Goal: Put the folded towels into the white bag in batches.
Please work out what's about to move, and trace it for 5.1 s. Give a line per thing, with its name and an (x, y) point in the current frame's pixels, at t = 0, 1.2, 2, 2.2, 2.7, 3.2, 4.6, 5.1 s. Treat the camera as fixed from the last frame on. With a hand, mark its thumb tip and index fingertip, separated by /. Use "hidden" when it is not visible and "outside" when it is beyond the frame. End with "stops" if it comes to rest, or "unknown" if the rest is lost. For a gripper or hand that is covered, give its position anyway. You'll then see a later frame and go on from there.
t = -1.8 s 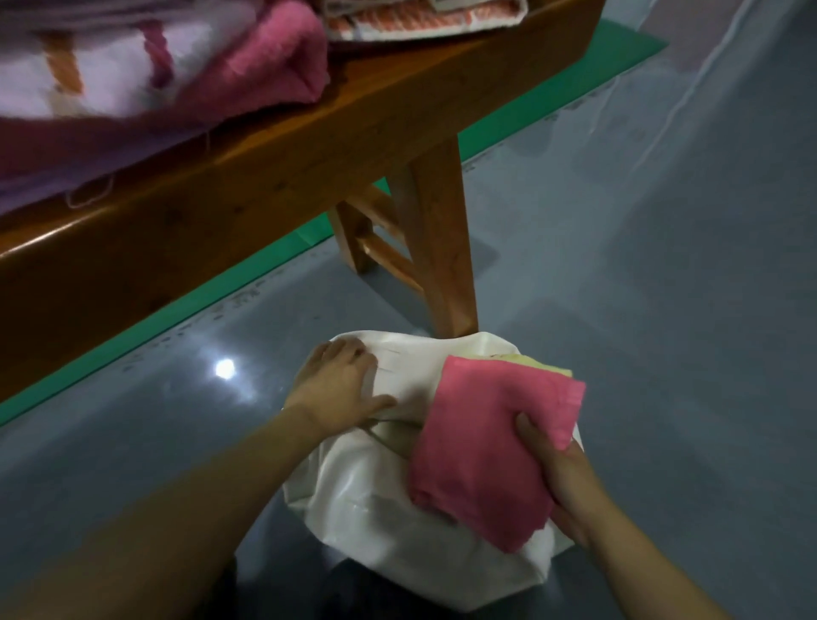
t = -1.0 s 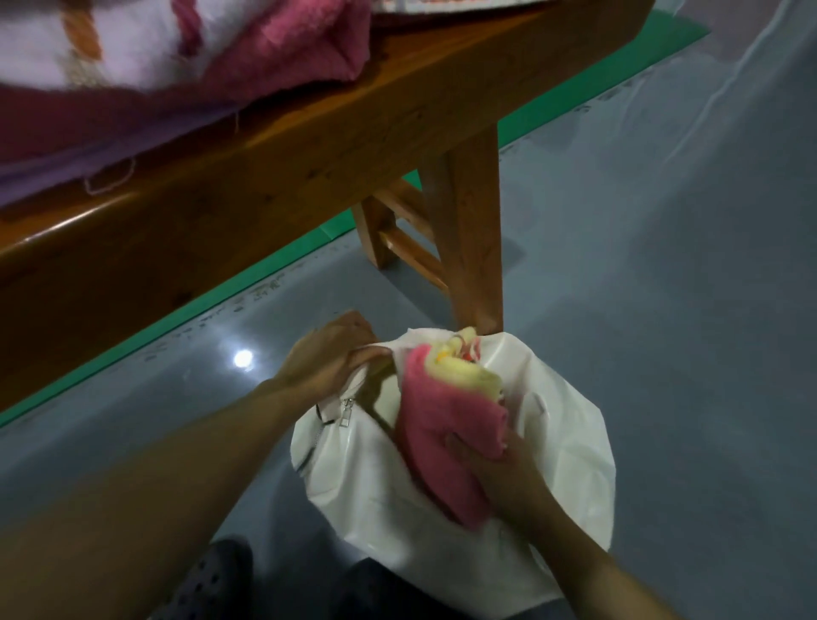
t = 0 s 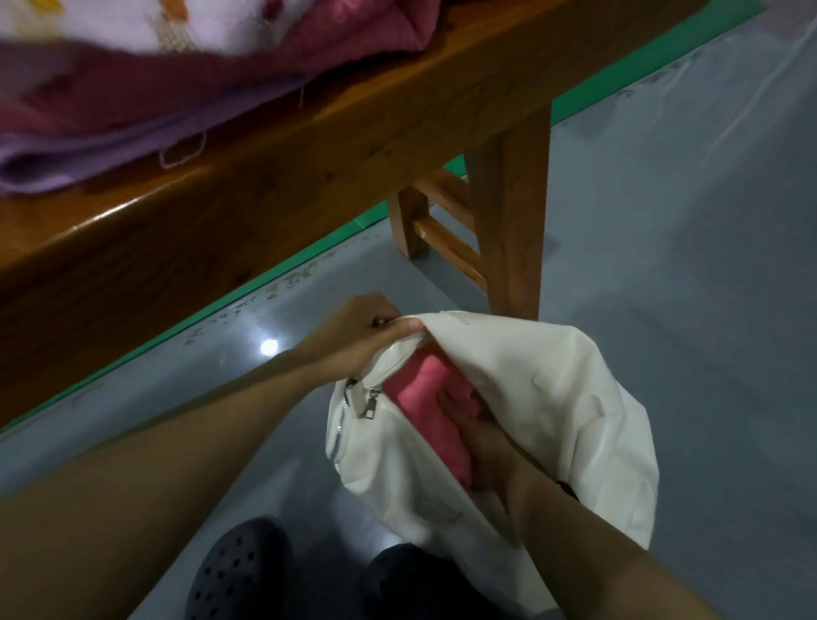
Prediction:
white zippered bag: (498, 447) (518, 400) (518, 400) (518, 400) (518, 400) (518, 400) (533, 494) (504, 500)
lavender, purple and green folded towels: hidden outside outside outside outside hidden (487, 451) (488, 405)
left hand: (420, 317)/(399, 342) (472, 319)/(462, 291) unknown

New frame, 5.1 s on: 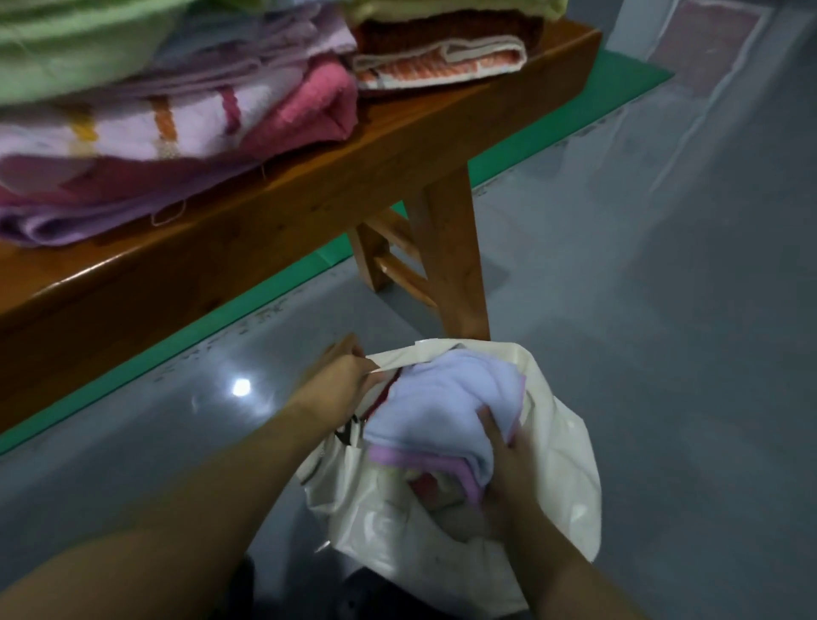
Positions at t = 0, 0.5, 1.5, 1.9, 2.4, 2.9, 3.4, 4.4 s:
white zippered bag: (453, 499) (450, 481) (428, 454) (412, 454) (398, 462) (384, 540) stops
lavender, purple and green folded towels: (444, 419) (465, 448) (401, 433) (364, 420) (365, 424) stops
speckled pink, blue and olive folded towels: (453, 8) (453, 8) (453, 8) (453, 8) (453, 8) (453, 8) (453, 8) outside
left hand: (389, 375)/(375, 382) (380, 346)/(364, 368) (366, 329)/(358, 340) (326, 331)/(326, 335) (348, 336)/(352, 342) (375, 353)/(375, 311) (438, 255)/(440, 195) outside
right hand: (477, 410)/(485, 412) (489, 463)/(507, 463) (403, 428)/(403, 423) (379, 410)/(380, 408) unknown

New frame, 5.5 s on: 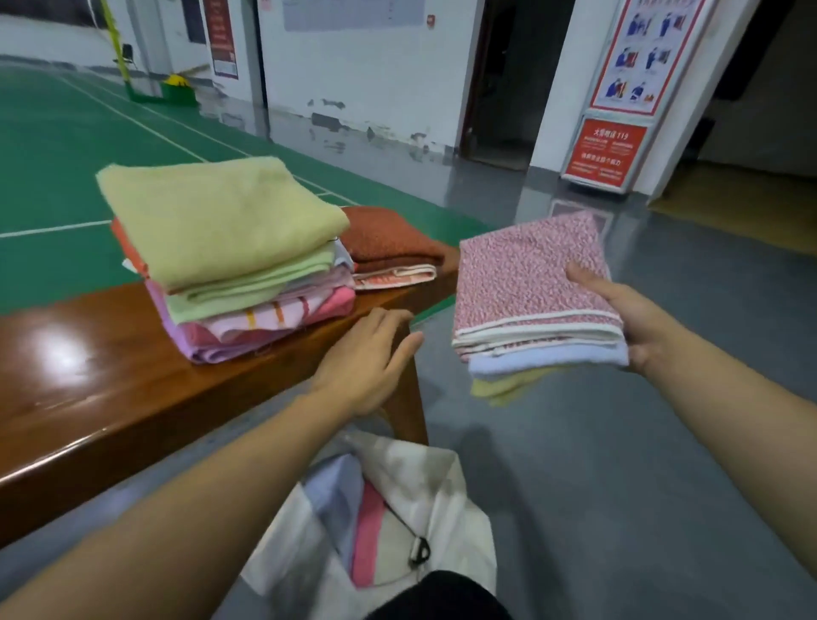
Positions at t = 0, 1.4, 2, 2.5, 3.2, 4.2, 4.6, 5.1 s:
white zippered bag: (383, 531) (371, 582) (374, 583) (374, 546) (381, 529) (376, 530) (391, 542) (391, 542)
speckled pink, blue and olive folded towels: (536, 294) (429, 477) (367, 492) (397, 511) (413, 508) (400, 517) stops
left hand: (418, 332)/(411, 318) (366, 555)/(337, 555) (371, 568)/(329, 581) (414, 541)/(401, 512) (431, 541)/(426, 520) (434, 559)/(423, 575) (409, 481)/(412, 501) (412, 385)/(406, 365)
right hand: (562, 274)/(537, 288) (454, 464)/(431, 478) (394, 485)/(395, 495) (419, 528)/(440, 516) (454, 476)/(451, 481) (448, 479)/(430, 517) (462, 451)/(444, 464) (434, 363)/(438, 351)

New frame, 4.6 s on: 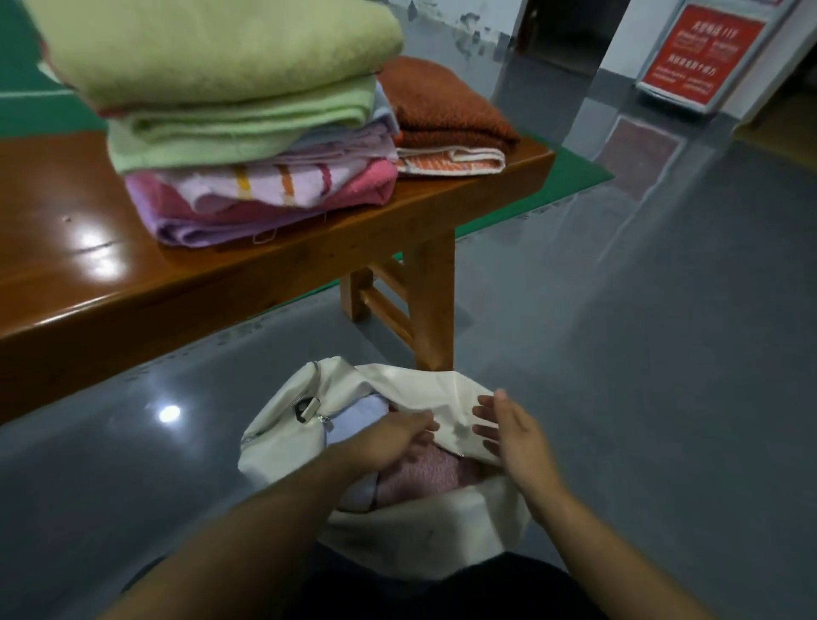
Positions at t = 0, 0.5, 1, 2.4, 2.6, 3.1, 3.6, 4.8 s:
white zippered bag: (389, 467) (389, 467) (389, 467) (389, 467) (389, 467) (389, 467) (389, 467) (413, 444)
rust and orange-patterned folded towels: (444, 115) (444, 115) (440, 113) (547, 347) (508, 388) (428, 422) (429, 478) (434, 446)
left hand: (433, 415)/(432, 434) (457, 309)/(449, 284) (506, 179)/(490, 98) (494, 267)/(471, 284) (409, 343)/(435, 404) (394, 361)/(399, 385) (418, 387)/(383, 405) (381, 314)/(387, 334)
right hand: (500, 392)/(475, 402) (488, 285)/(491, 270) (500, 82)/(501, 142) (593, 326)/(533, 341) (550, 375)/(491, 373) (447, 406)/(441, 414) (443, 465)/(451, 438) (449, 432)/(458, 438)

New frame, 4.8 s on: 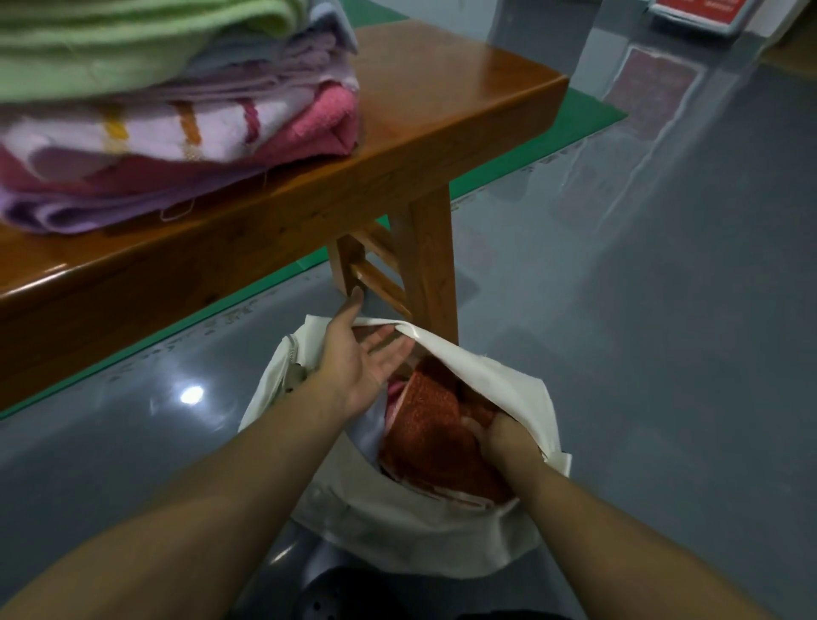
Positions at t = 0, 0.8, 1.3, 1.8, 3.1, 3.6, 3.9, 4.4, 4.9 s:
white zippered bag: (408, 454) (399, 451) (399, 461) (401, 460) (365, 397) stops
rust and orange-patterned folded towels: (440, 435) (431, 434) (436, 436) (401, 436) stops
yellow, orange and green folded towels: (140, 41) (140, 41) (140, 41) (140, 41) outside outside outside outside hidden
left hand: (369, 293)/(379, 314) (401, 350)/(406, 346) (394, 440)/(382, 475) (385, 423)/(376, 448) outside outside outside outside unknown
right hand: (456, 415)/(468, 420) (401, 447)/(408, 393) (404, 470)/(395, 426) (413, 436)/(405, 390) outside outside outside outside unknown

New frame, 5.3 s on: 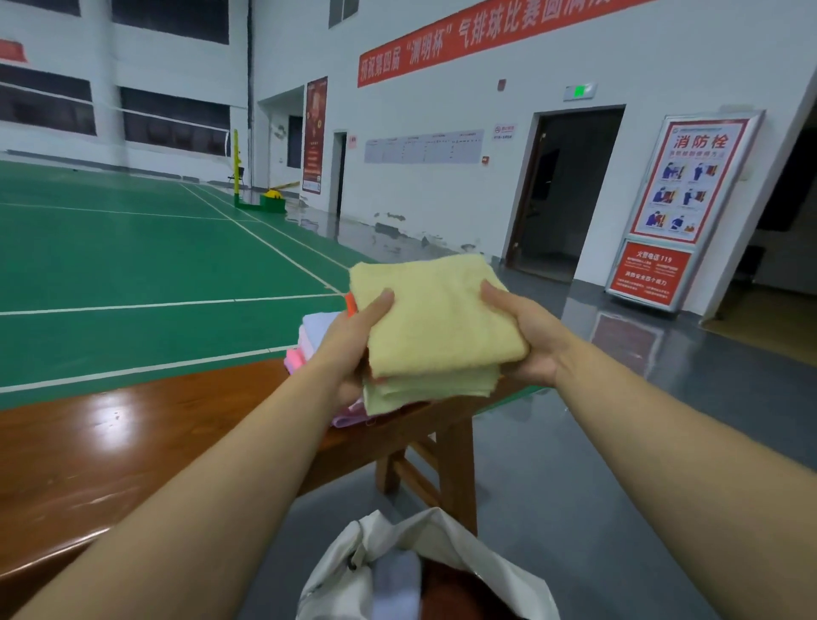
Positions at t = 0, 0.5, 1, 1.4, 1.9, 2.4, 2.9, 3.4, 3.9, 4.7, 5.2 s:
white zippered bag: (428, 573) (428, 573) (428, 573) (428, 573) (428, 573) (437, 614) outside (440, 614) outside (448, 617) (448, 617)
yellow, orange and green folded towels: (434, 326) (516, 539) outside (484, 604) (478, 618) (471, 595) (456, 587) (457, 580) (469, 589) stops
left hand: (395, 295)/(398, 309) (489, 502)/(470, 484) (439, 577)/(412, 570) (458, 574)/(432, 540) (464, 586)/(448, 577) outside (448, 572)/(444, 579) (416, 498)/(428, 503) (405, 507)/(416, 511) (453, 504)/(450, 478) (332, 322)/(304, 330)
right hand: (479, 287)/(460, 302) (543, 500)/(517, 515) (476, 596)/(470, 612) (506, 557)/(513, 566) (511, 594)/outside (516, 587)/outside (473, 553)/(470, 572) (481, 537)/(480, 540) (526, 535)/(500, 532) (481, 465)/(484, 461) (414, 335)/(415, 361)

